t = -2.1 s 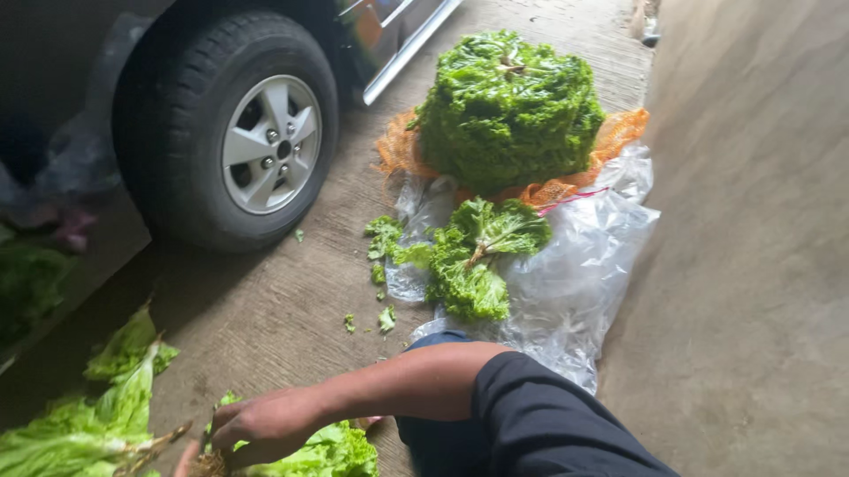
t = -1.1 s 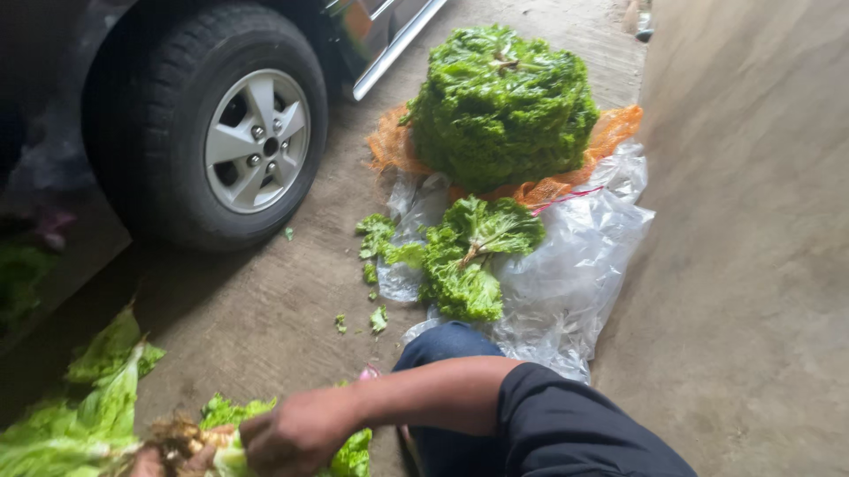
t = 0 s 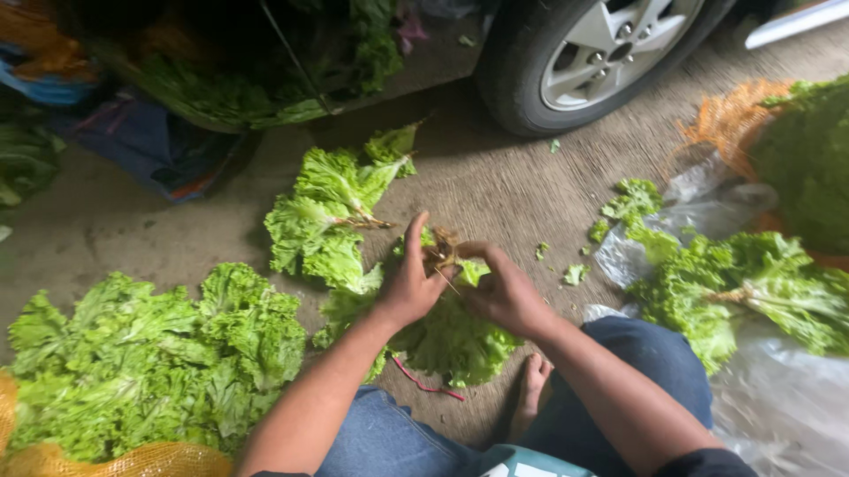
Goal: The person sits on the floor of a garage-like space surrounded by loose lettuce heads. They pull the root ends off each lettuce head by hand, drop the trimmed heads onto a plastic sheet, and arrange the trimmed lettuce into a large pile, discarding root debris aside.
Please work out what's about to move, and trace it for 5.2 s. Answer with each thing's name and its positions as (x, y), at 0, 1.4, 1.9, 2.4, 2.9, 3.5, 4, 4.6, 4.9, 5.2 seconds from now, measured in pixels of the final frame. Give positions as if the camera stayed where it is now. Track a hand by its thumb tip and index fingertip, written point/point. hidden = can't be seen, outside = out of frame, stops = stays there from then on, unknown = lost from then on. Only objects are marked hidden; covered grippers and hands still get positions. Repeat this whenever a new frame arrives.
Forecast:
green lettuce bunch with roots: (448, 315) (444, 290) (478, 266) (427, 299) (417, 309) (422, 296) (426, 301) (424, 280) (439, 297) (483, 306)
left hand: (453, 271)/(422, 213) (447, 268)/(406, 211) (473, 300)/(464, 271) (477, 279)/(483, 238) (446, 260)/(409, 200) (459, 278)/(472, 240) (466, 279)/(462, 231) (413, 266)/(405, 244) (466, 285)/(457, 252) (455, 297)/(458, 258)
right hand: (464, 295)/(463, 255) (436, 357)/(448, 347) (559, 262)/(546, 264) (493, 279)/(482, 244) (480, 259)/(482, 231) (503, 263)/(494, 245) (488, 279)/(480, 257) (479, 276)/(475, 253) (453, 290)/(459, 255) (469, 262)/(475, 255)

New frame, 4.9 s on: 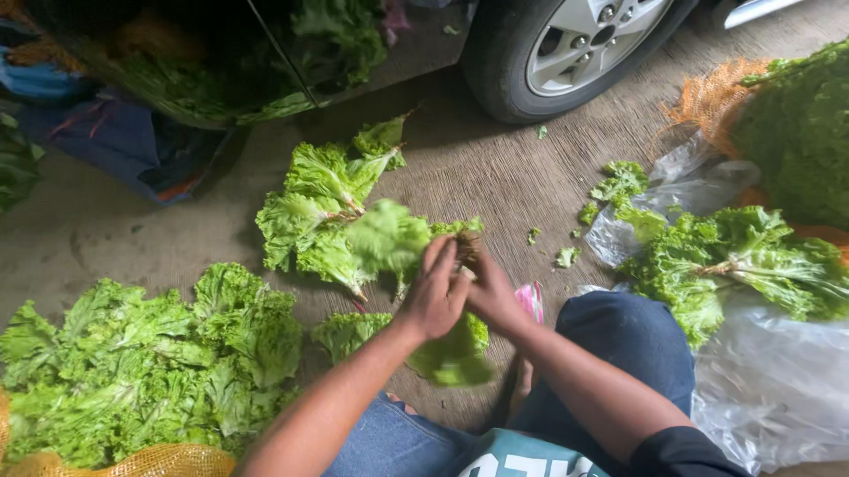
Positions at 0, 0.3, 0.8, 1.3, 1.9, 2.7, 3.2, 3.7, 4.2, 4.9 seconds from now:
green lettuce bunch with roots: (435, 285) (475, 292) (458, 284) (459, 285) (452, 296) (491, 288) (488, 286) (480, 289) (465, 287) (689, 151)
left hand: (462, 272)/(451, 239) (451, 284)/(453, 245) (436, 275)/(440, 230) (457, 277)/(440, 225) (445, 277)/(438, 240) (444, 264)/(441, 234) (433, 262)/(432, 245) (433, 270)/(437, 246) (424, 255)/(429, 239) (353, 251)/(345, 230)
right hand: (449, 277)/(454, 242) (463, 249)/(469, 242) (453, 257)/(451, 240) (460, 250)/(453, 227) (443, 264)/(441, 245) (446, 258)/(450, 228) (447, 263)/(446, 242) (450, 260)/(448, 248) (447, 248)/(439, 238) (653, 156)/(655, 142)

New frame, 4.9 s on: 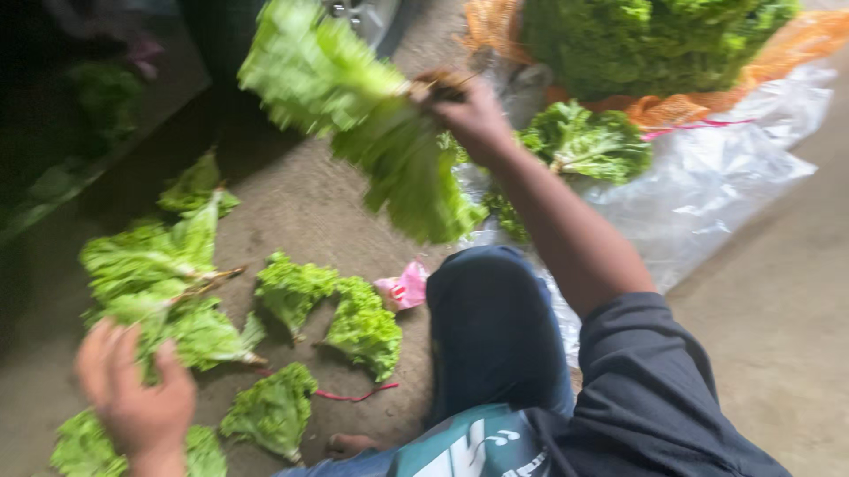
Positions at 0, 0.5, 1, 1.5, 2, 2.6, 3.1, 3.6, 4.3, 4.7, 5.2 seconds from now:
green lettuce bunch with roots: (378, 119) (624, 136) hidden hidden hidden (382, 260) stops
green lettuce bunch with roots: (272, 411) (272, 411) (259, 410) (241, 416) (263, 464) (273, 464) (288, 452) (287, 438) (282, 425) (257, 440) (249, 432)
single lettuce head with pale stem: (206, 335) (206, 335) (206, 335) (206, 335) (206, 335) (206, 335) (206, 335) (206, 335) (198, 340) (190, 372) (229, 339)
left hand: (167, 344)/(139, 329) (152, 447)/(134, 438) (277, 454)/(272, 452) (275, 468)/(261, 470) (246, 460)/(246, 448) (263, 431)/(264, 426) (279, 420)/(266, 413) (279, 417)/(278, 414) (275, 421)/(273, 420) (253, 439)/(255, 436) (246, 433)/(243, 437)
right hand: (419, 105)/(415, 91) (579, 152)/(582, 144) unknown

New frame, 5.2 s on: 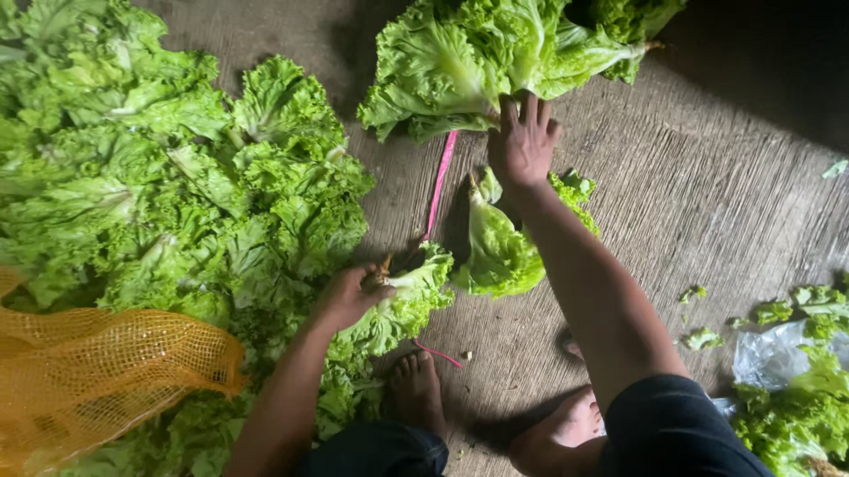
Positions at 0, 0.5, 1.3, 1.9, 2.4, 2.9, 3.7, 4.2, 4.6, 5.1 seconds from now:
green lettuce bunch with roots: (401, 298) (389, 297) (412, 323) (412, 325) (422, 326) (428, 326) (400, 261) (401, 264) (402, 266) (403, 271)
left hand: (395, 290)/(380, 273) (376, 286)/(370, 274) (400, 297)/(389, 286) (407, 295)/(402, 283) (416, 293)/(409, 284) (409, 292)/(403, 282) (357, 255)/(334, 217) unknown
right hand: (493, 132)/(502, 104) (526, 153)/(535, 124) (415, 294)/(407, 279) (404, 295)/(401, 281) (414, 294)/(416, 276) (419, 295)/(411, 285) (813, 368)/(825, 348) (691, 464)/(692, 456) (690, 467)/(700, 466) (641, 380)/(641, 373)

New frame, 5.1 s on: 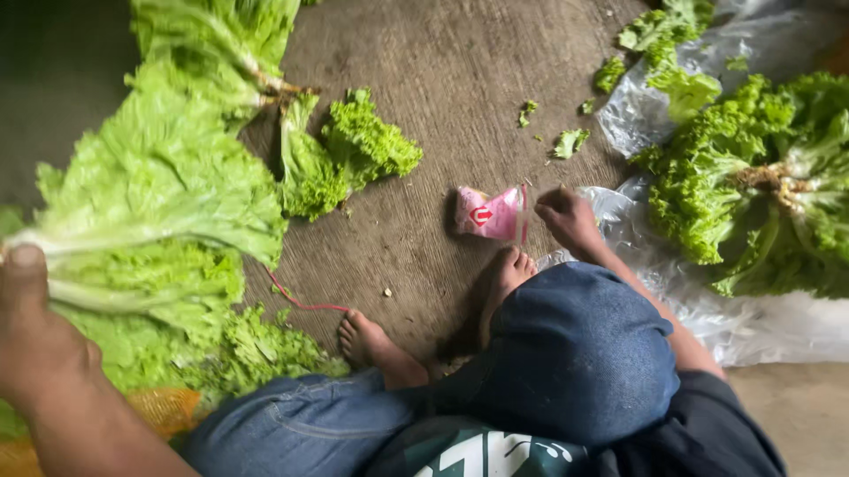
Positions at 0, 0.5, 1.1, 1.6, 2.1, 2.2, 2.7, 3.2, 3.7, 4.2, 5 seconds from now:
green lettuce bunch with roots: (139, 238) (122, 239) (132, 262) (182, 279) (242, 265) (252, 268) (317, 287) (304, 277) (306, 321) (313, 281) (288, 281)
left hand: (38, 256)/(28, 243) outside (57, 275)/outside (127, 285)/(15, 266) (202, 262)/(102, 221) (215, 261)/(116, 214) (310, 274)/(213, 189) (332, 262)/(293, 223) (332, 247)/(302, 221) (287, 228)/(266, 201) (310, 217)/(237, 183)
right hand: (531, 205)/(532, 200) (514, 200)/(519, 194) (510, 207)/(505, 188) (495, 214)/(498, 194) (522, 215)/(527, 205) (532, 195)/(540, 186) (271, 227)/(251, 213) (344, 221)/(323, 214) (284, 330)/(226, 324) (372, 290)/(377, 290) (330, 304)/(325, 276)

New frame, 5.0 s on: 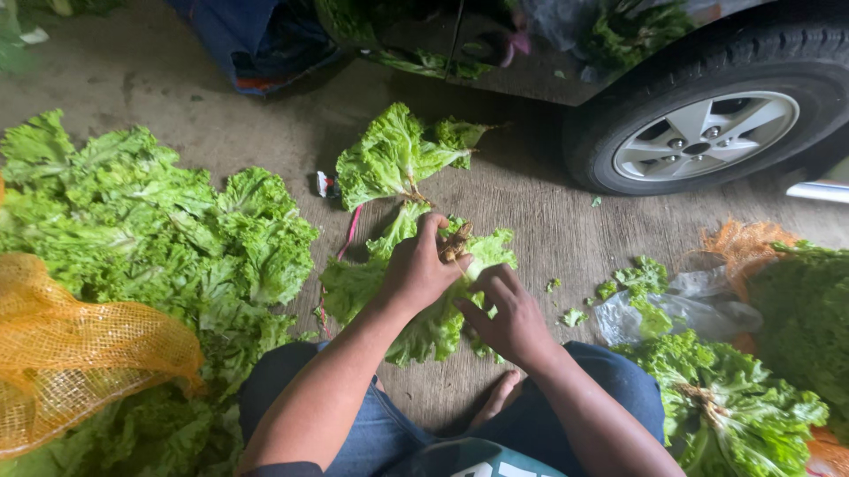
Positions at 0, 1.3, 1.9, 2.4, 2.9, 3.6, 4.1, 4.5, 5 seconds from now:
green lettuce bunch with roots: (435, 285) (426, 309) (430, 310) (428, 313) (428, 316) (432, 321) (432, 326) (436, 321) (435, 319)
left hand: (472, 257)/(447, 222) (421, 294)/(417, 291) (433, 291)/(424, 295) (429, 301)/(420, 289) (434, 303)/(420, 302) (440, 308)/(423, 307) (444, 302)/(415, 298) (444, 307)/(433, 296) (444, 303)/(426, 278)
right hand: (456, 309)/(466, 290) (417, 294)/(424, 288) (425, 312)/(426, 313) (417, 300)/(429, 291) (430, 294)/(436, 277) (430, 287)/(431, 280) (476, 280)/(471, 279) (440, 286)/(441, 265) (426, 303)/(428, 279)

